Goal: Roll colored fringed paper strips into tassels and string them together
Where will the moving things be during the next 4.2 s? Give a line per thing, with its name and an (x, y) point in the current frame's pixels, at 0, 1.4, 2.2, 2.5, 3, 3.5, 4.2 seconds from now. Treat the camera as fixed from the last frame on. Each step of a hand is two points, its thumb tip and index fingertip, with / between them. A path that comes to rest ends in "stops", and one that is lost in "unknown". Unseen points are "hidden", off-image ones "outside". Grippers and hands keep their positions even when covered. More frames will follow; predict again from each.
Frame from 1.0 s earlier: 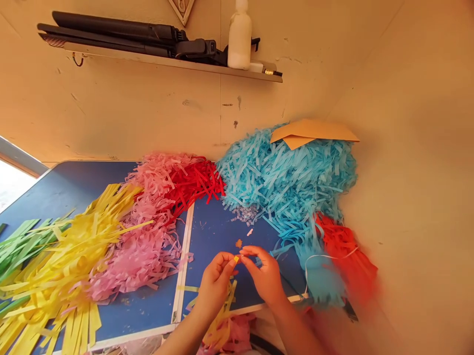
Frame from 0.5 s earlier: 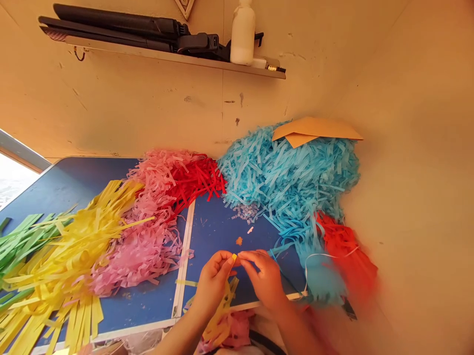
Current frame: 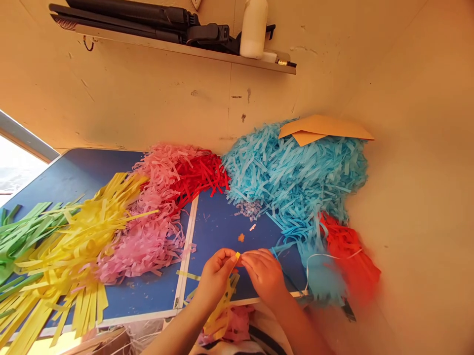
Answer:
yellow paper tassel: (224, 308) (229, 293) (221, 299) (227, 292) (228, 295) (231, 294) (239, 285)
left hand: (239, 254)/(238, 260) (240, 259)/(245, 263) (240, 261)/(245, 265) (246, 265)/(245, 265) (239, 261)/(244, 264) (239, 259)/(245, 265) (249, 263)/(253, 266)
right hand: (247, 260)/(239, 259) (247, 257)/(246, 253) (246, 260)/(244, 255) (247, 261)/(245, 267) (250, 260)/(247, 263) (251, 261)/(248, 265) (259, 264)/(257, 266)

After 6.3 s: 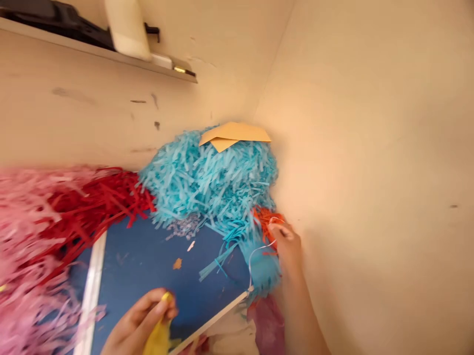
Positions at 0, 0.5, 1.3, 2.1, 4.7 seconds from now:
yellow paper tassel: (159, 335) outside outside outside hidden
white string: (259, 248) (189, 279) (164, 300) (166, 302) hidden
left hand: (168, 299)/(171, 299) (181, 316)/(182, 327) (152, 307)/(151, 305) (156, 307)/(154, 305) outside
right hand: (270, 226)/(266, 227) (195, 259)/(195, 267) (176, 297)/(174, 311) (178, 297)/(176, 314) unknown

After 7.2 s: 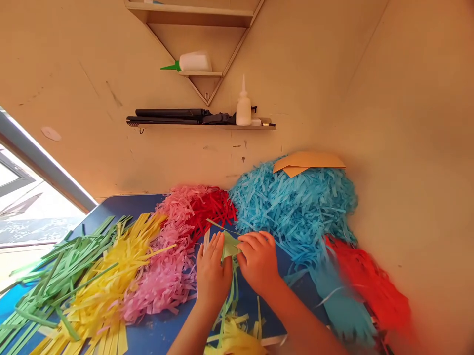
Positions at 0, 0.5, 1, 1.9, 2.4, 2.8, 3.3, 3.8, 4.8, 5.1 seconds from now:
light green fringed paper strip: (230, 247) (210, 243) (212, 269) (250, 274) (241, 272) (247, 273) (246, 280) (247, 279) (247, 275) (247, 271)
left hand: (222, 256)/(225, 233) (193, 249)/(209, 238) (192, 280)/(211, 265) (244, 300)/(245, 279) (217, 279)/(227, 271) (234, 298)/(243, 279) (235, 275)/(232, 284) (236, 272)/(231, 279) (235, 283)/(243, 278) (234, 275)/(240, 277)
right hand: (242, 249)/(237, 250) (207, 284)/(200, 260) unknown

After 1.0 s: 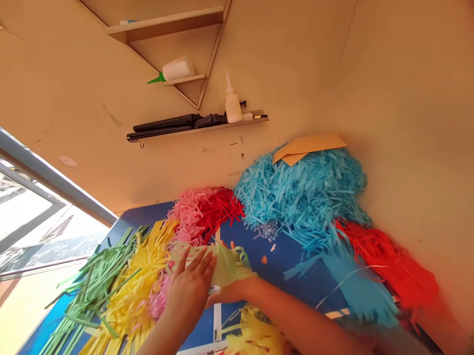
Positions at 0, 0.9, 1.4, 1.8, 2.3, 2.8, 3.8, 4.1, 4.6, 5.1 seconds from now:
light green fringed paper strip: (222, 263) (262, 265) (253, 264) (259, 264) (258, 271) (260, 270) (259, 266) stops
left hand: (204, 275)/(222, 260) (259, 290)/(258, 270) (231, 273)/(239, 264) (248, 288)/(255, 270) (247, 267)/(246, 276) (248, 265)/(244, 272) (248, 275)/(256, 270) (246, 267)/(253, 269) (248, 260)/(247, 268) (246, 260)/(244, 262)

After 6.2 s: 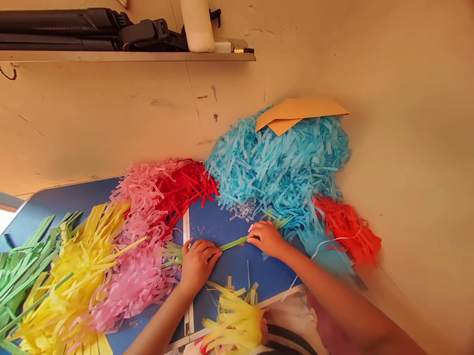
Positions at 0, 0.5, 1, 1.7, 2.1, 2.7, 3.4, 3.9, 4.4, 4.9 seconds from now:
light green fringed paper strip: (233, 244) (233, 243) (232, 243) (234, 243) (233, 244) (234, 243) (236, 307) (229, 305) (222, 305) (221, 308)
left hand: (219, 248)/(220, 251) (219, 243)/(216, 250) (225, 247)/(229, 248) (223, 246)/(227, 248) (220, 244)/(220, 248) (229, 244)/(232, 244) (211, 267)/(217, 268) (217, 276)/(216, 273) (221, 272)/(225, 271) (222, 273)/(225, 276)
right hand: (248, 238)/(250, 241) (247, 234)/(251, 239) (237, 240)/(239, 245) (242, 239)/(242, 244) (246, 236)/(248, 239) (237, 240)/(240, 245) (219, 274)/(224, 269) (221, 270)/(224, 266) (228, 268)/(230, 267) (227, 270)/(229, 273)

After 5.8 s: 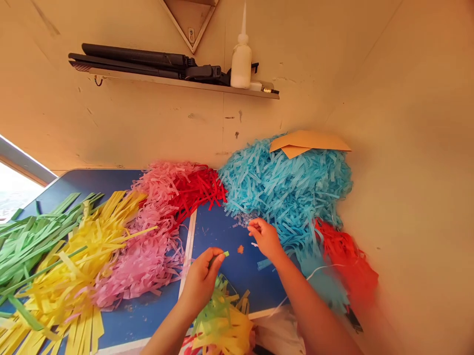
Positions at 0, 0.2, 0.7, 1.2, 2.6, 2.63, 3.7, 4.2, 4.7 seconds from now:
light green fringed paper strip: (217, 298) (219, 296) (225, 296) (225, 290) (219, 292) (219, 292) (226, 276) stops
left hand: (224, 254)/(225, 260) (228, 251)/(230, 254) (234, 253)/(237, 257) (237, 257)/(239, 259) (236, 265)/(237, 265) (235, 265)/(236, 266) (239, 266)/(241, 270) (239, 267)/(240, 266) (237, 266)/(239, 271)
right hand: (250, 229)/(246, 229) (242, 246)/(239, 243) (242, 255)/(240, 250) (242, 259)/(242, 253) (244, 263)/(240, 256) (243, 262)/(240, 256) (246, 265)/(243, 265) (245, 267)/(245, 267) (249, 266)/(246, 267)

